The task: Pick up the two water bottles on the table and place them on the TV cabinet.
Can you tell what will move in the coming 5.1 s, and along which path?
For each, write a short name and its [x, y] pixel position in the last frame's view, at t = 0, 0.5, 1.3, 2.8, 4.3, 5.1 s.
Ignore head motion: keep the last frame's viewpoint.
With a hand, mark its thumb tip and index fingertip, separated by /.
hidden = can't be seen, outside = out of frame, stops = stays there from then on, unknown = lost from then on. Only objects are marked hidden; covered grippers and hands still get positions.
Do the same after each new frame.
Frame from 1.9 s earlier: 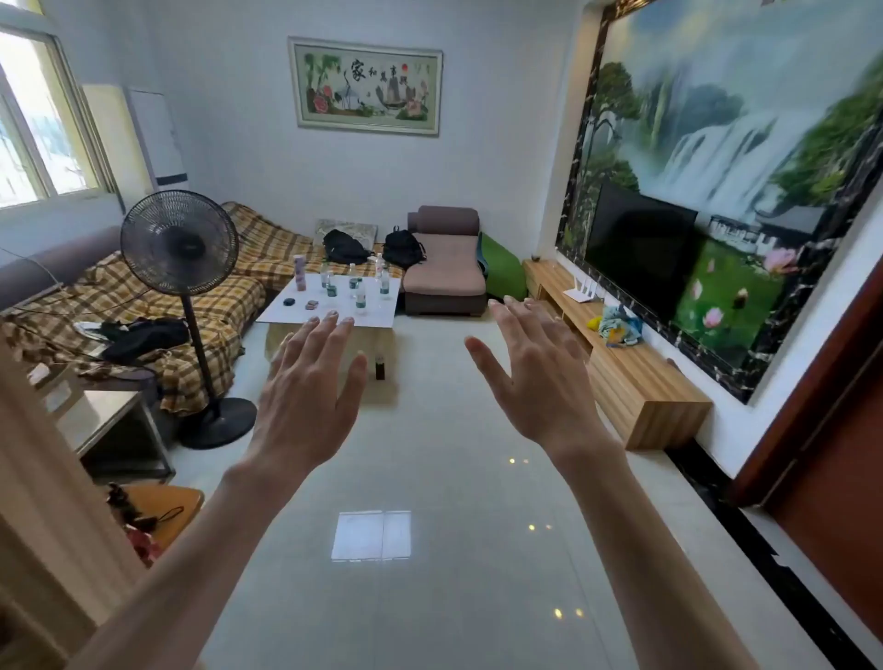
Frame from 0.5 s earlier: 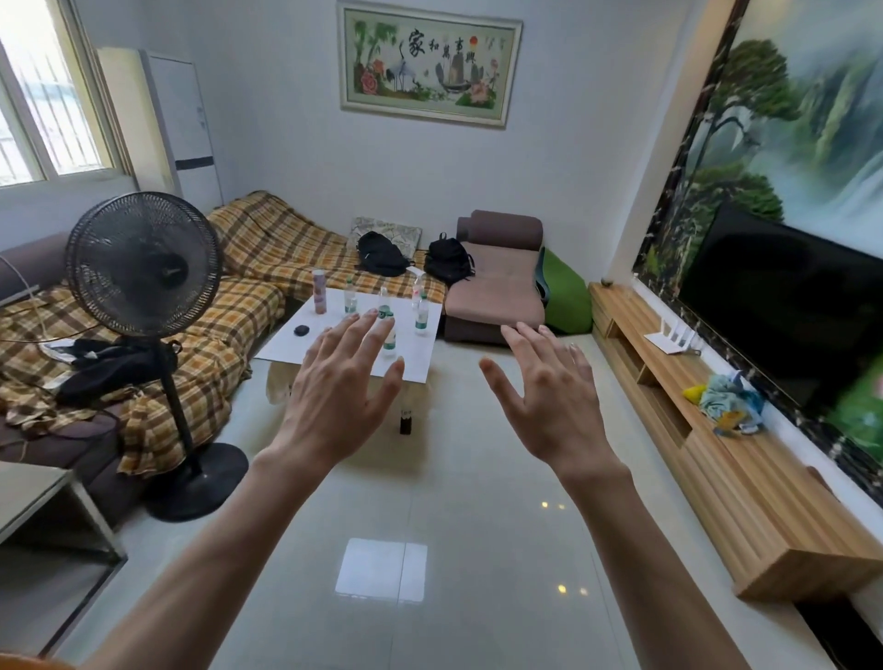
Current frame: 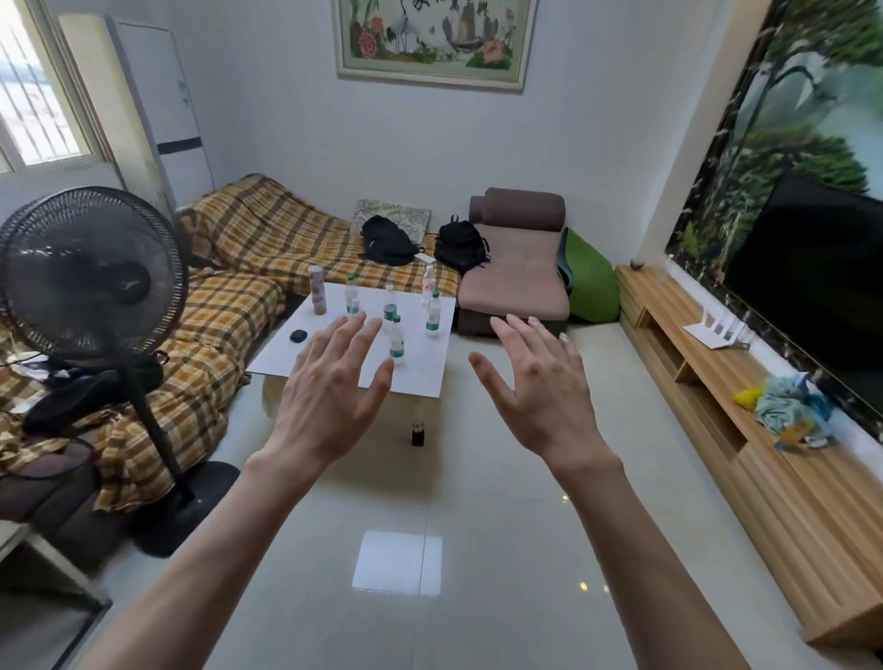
green-capped water bottle: [396, 340] [396, 340] [396, 340] [396, 340] [424, 295] [545, 252]
water bottle with white-and-green cap: [357, 320] [357, 320] [357, 320] [357, 320] hidden [509, 252]
left hand: [387, 363]/[373, 320] [399, 259]/[386, 238] [350, 222]/[340, 213] [355, 282]/[352, 279] [401, 273]/[401, 272] [514, 232]/[512, 228]
right hand: [479, 353]/[497, 319] [457, 251]/[467, 236] [393, 215]/[403, 211] [384, 289]/[395, 284] [425, 274]/[428, 272] [547, 224]/[552, 220]

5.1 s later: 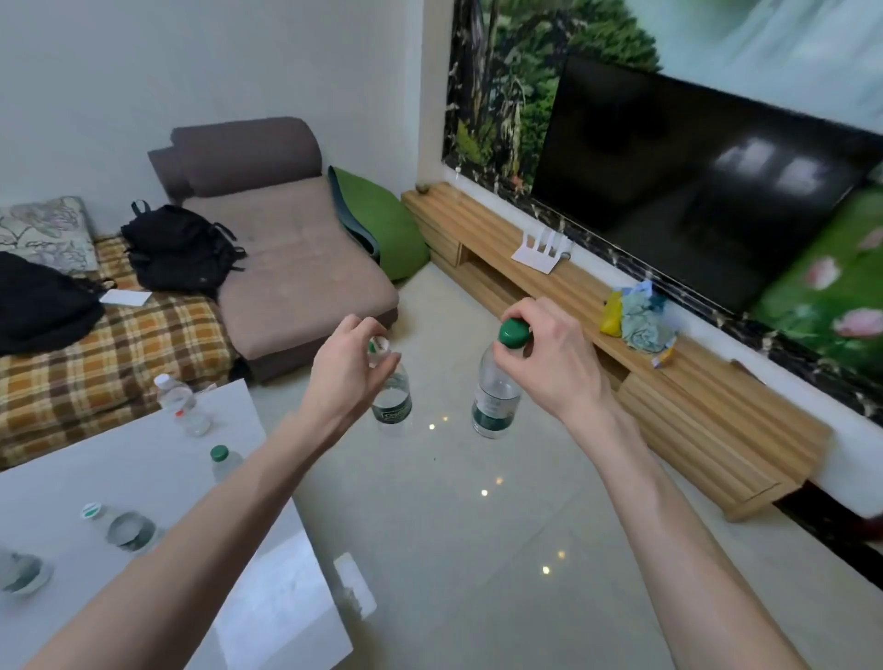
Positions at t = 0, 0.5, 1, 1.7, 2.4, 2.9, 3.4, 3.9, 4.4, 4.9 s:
green-capped water bottle: [497, 387] [550, 333] [545, 256] [538, 198] [521, 155] [504, 134] [499, 135] [497, 142] [494, 172] [489, 191]
water bottle with white-and-green cap: [389, 387] [469, 340] [487, 264] [496, 202] [489, 163] [475, 140] [478, 142] [481, 147] [475, 178] [478, 193]
left hand: [395, 357]/[382, 345] [489, 296]/[477, 286] [505, 224]/[494, 218] [511, 169]/[502, 164] [499, 133]/[493, 129] [484, 115]/[478, 112] [484, 119]/[479, 117] [486, 130]/[483, 127] [477, 165]/[477, 160] [479, 181]/[480, 179]
right hand: [501, 345]/[507, 328] [562, 288]/[568, 276] [555, 222]/[557, 214] [541, 174]/[543, 166] [523, 134]/[527, 126] [506, 116]/[511, 110] [499, 119]/[505, 113] [498, 129]/[504, 125] [493, 162]/[498, 159] [489, 181]/[494, 180]

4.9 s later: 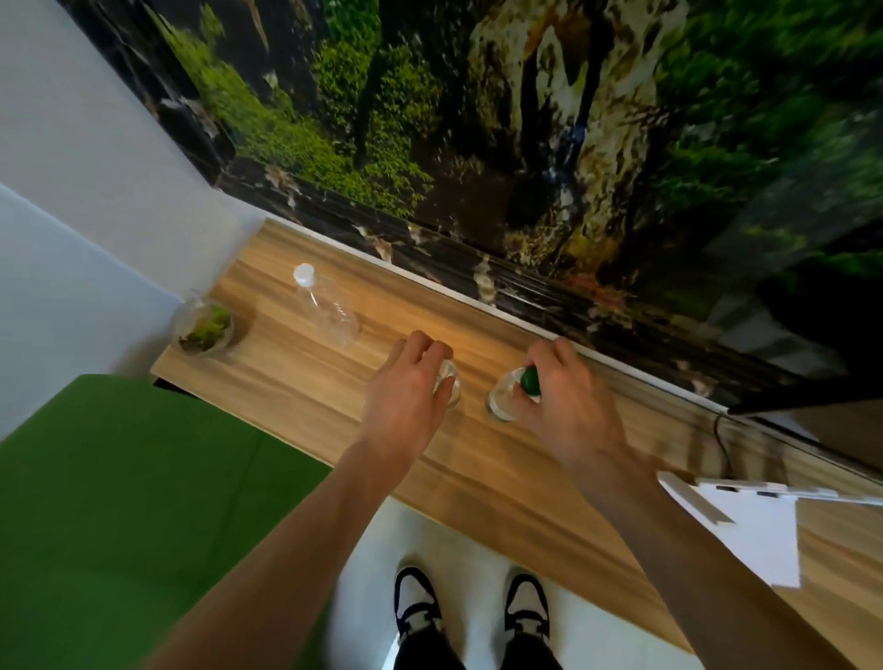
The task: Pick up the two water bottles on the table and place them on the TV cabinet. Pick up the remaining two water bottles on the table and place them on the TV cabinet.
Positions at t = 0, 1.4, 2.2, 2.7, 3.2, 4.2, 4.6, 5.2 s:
water bottle with white-and-green cap: [448, 383] [453, 363] [453, 363] [453, 363] [453, 363] hidden hidden hidden
left hand: [451, 381]/[448, 354] [475, 363]/[456, 314] unknown
right hand: [511, 386]/[526, 367] [509, 362]/[536, 329] unknown

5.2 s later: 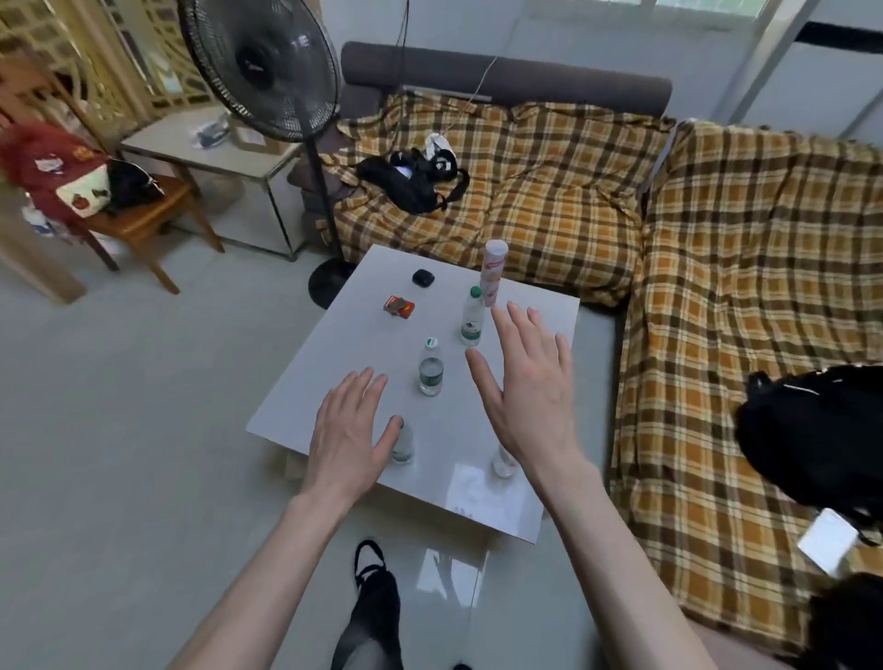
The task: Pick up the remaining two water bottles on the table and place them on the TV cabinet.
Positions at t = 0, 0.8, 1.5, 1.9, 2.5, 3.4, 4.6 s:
green-capped water bottle: [400, 441] [400, 441] [405, 441] [407, 439] [427, 447] [468, 463] outside
water bottle with white-and-green cap: [430, 367] [430, 367] [430, 367] [428, 371] [455, 366] [601, 484] hidden
left hand: [395, 414]/[380, 379] [401, 411]/[396, 389] [403, 422]/[401, 412] [392, 423]/[400, 414] [393, 400]/[408, 392] [482, 450]/[496, 443] unknown
right hand: [478, 348]/[504, 310] [427, 325]/[444, 300] [422, 348]/[425, 329] [441, 352]/[433, 347] [459, 348]/[458, 339] [612, 456]/[633, 452] unknown

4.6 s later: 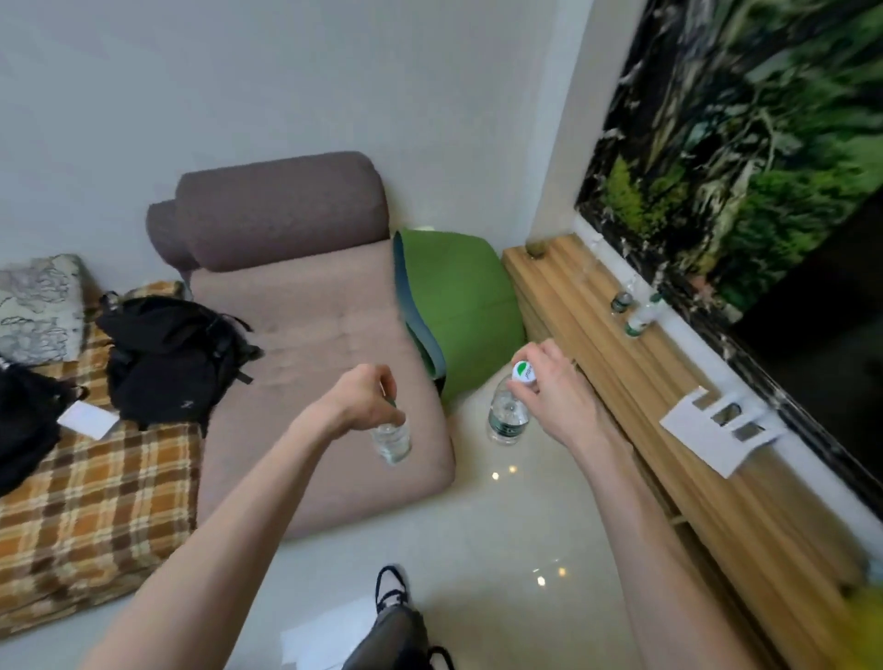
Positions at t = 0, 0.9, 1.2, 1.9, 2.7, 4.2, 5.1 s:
green-capped water bottle: [392, 432] [565, 302] [613, 285] [667, 248] [633, 232] [612, 294] [643, 218]
water bottle with white-and-green cap: [510, 406] [643, 317] [683, 295] [731, 260] [670, 238] [634, 299] [635, 299]
left hand: [399, 419]/[392, 401] [573, 301]/[579, 290] [618, 284]/[621, 275] [667, 249]/[670, 241] [632, 237]/[636, 229] [609, 294]/[616, 289] [673, 205]/[674, 202]
right hand: [509, 385]/[520, 372] [652, 303]/[664, 293] [687, 288]/[698, 280] [727, 258]/[739, 252] [670, 245]/[679, 244] [629, 306]/[639, 305] [690, 212]/[706, 218]

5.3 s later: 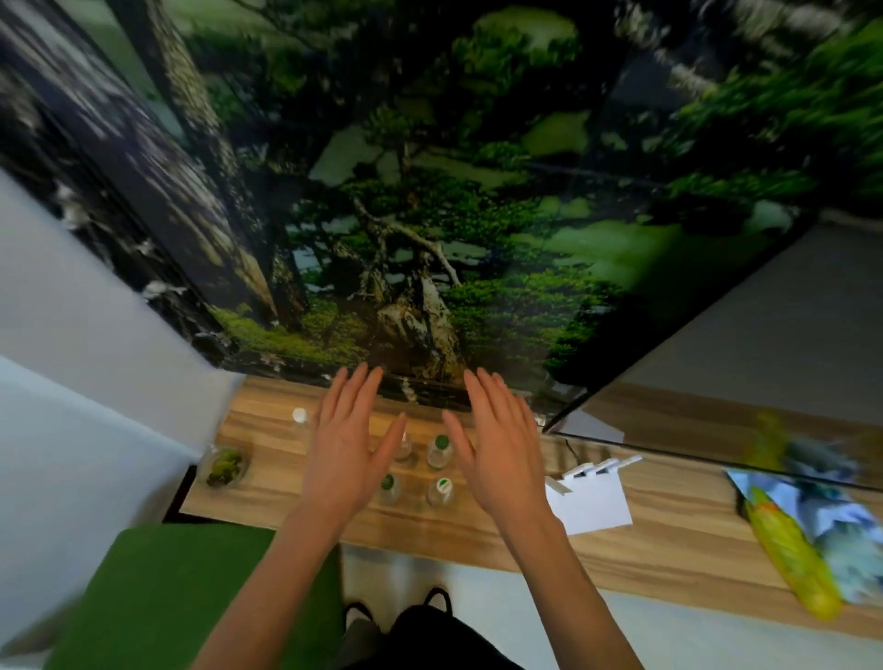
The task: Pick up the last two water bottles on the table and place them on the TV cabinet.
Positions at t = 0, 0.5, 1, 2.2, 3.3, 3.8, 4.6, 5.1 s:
left hand: [401, 416]/[376, 370] [453, 361]/[447, 295] [703, 500]/[719, 425] unknown
right hand: [450, 412]/[471, 373] [552, 383]/[596, 344] [869, 629]/outside unknown

